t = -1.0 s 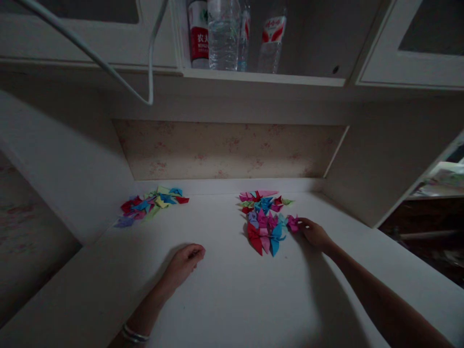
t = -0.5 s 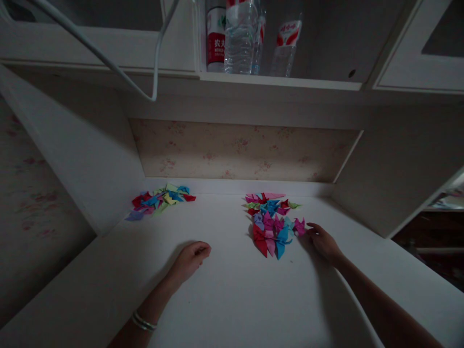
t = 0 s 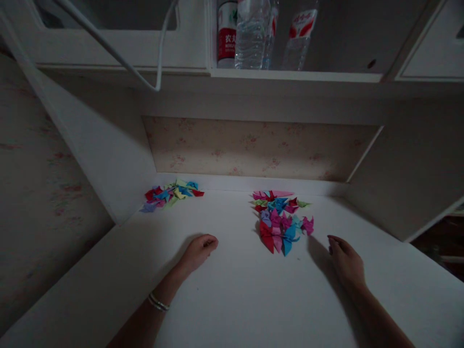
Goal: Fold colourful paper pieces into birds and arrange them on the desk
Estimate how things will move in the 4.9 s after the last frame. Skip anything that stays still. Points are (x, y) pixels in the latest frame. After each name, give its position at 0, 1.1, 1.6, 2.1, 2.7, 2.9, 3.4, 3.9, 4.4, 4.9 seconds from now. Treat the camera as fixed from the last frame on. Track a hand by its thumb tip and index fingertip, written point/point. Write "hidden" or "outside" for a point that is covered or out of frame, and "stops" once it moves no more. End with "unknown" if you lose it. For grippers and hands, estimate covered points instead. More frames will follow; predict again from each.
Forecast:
red paper bird: (197, 193) (197, 193) (197, 193) (204, 197) (213, 203) (225, 222) (226, 248) (231, 244) stops
left hand: (218, 242)/(218, 246) (215, 243)/(216, 245) (199, 212)/(200, 212) unknown
right hand: (331, 240)/(328, 238) (224, 255)/(225, 267) (223, 255)/(222, 267) (221, 252)/(224, 268) (229, 242)/(227, 247) (235, 238)/(235, 229) (239, 242)/(236, 246) (243, 241)/(244, 236) (241, 242)/(236, 247) (243, 241)/(238, 245)

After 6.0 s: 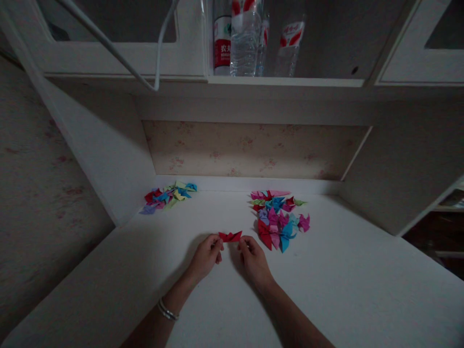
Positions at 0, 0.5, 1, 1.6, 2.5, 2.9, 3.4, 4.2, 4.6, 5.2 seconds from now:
red paper bird: (230, 237) (233, 239) (231, 237) (231, 238) (231, 239) (232, 242) (233, 225) (294, 202) stops
left hand: (223, 239)/(223, 245) (225, 241)/(224, 246) (223, 239)/(222, 247) (223, 239)/(223, 247) (223, 240)/(225, 244) (220, 238)/(222, 239) (219, 225)/(220, 228) (281, 199)/(280, 199) (286, 202)/(282, 200) (285, 203)/(280, 199)
right hand: (241, 239)/(239, 245) (241, 240)/(236, 241) (239, 241)/(235, 243) (240, 239)/(237, 243) (243, 238)/(240, 243) (242, 239)/(238, 244) (239, 241)/(234, 247) (231, 252)/(225, 255) (232, 249)/(222, 244) (232, 253)/(222, 244)

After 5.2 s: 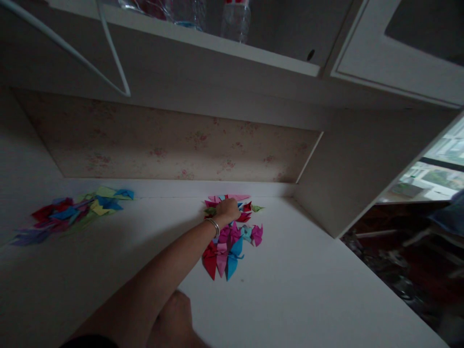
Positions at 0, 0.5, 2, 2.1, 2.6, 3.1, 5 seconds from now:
left hand: (238, 214)/(234, 208) (235, 216)/(234, 212) (139, 285)/(148, 283) (140, 284)/(149, 283) (137, 285)/(147, 283) (136, 285)/(146, 284) (136, 270)/(138, 276)
right hand: (147, 305)/(132, 295) (146, 308)/(135, 305) (142, 305)/(138, 309) (141, 305)/(137, 310) (142, 303)/(139, 310) (144, 301)/(140, 308) (89, 221)/(88, 223)

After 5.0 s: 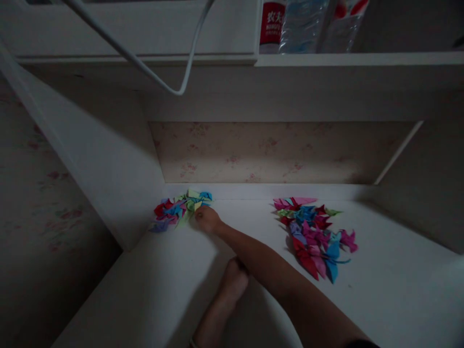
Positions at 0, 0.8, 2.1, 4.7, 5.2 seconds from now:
yellow paper bird: (197, 206) (277, 273) (278, 277) hidden (354, 217)
left hand: (256, 261)/(258, 266) (265, 265)/(260, 257) stops
right hand: (198, 217)/(196, 218) (275, 289)/(262, 288) (276, 267)/(270, 272) unknown

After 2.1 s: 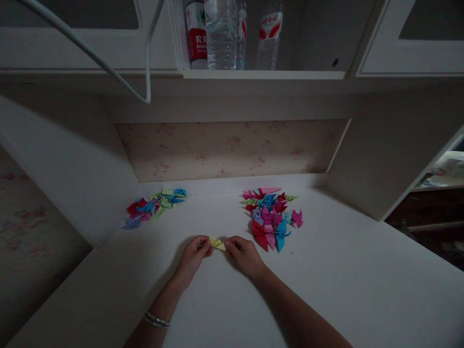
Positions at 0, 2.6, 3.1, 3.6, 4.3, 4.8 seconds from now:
yellow paper bird: (218, 244) hidden (301, 199) stops
left hand: (213, 241)/(213, 242) (218, 241)/(219, 247) (218, 243)/(219, 247) (216, 250)/(220, 251) stops

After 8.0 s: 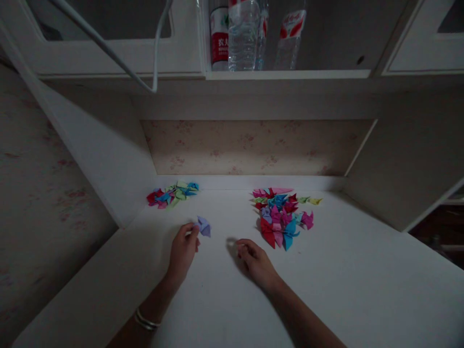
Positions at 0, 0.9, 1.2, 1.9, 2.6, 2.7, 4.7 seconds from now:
lavender paper bird: (203, 227) (239, 251) (240, 252) (237, 257) (271, 232) (288, 233) (318, 241)
left hand: (200, 226)/(199, 228) (238, 245)/(238, 248) (237, 245)/(238, 250) (239, 251)/(239, 246) (265, 227)/(266, 226) (280, 229)/(283, 228) (310, 235)/(315, 234)

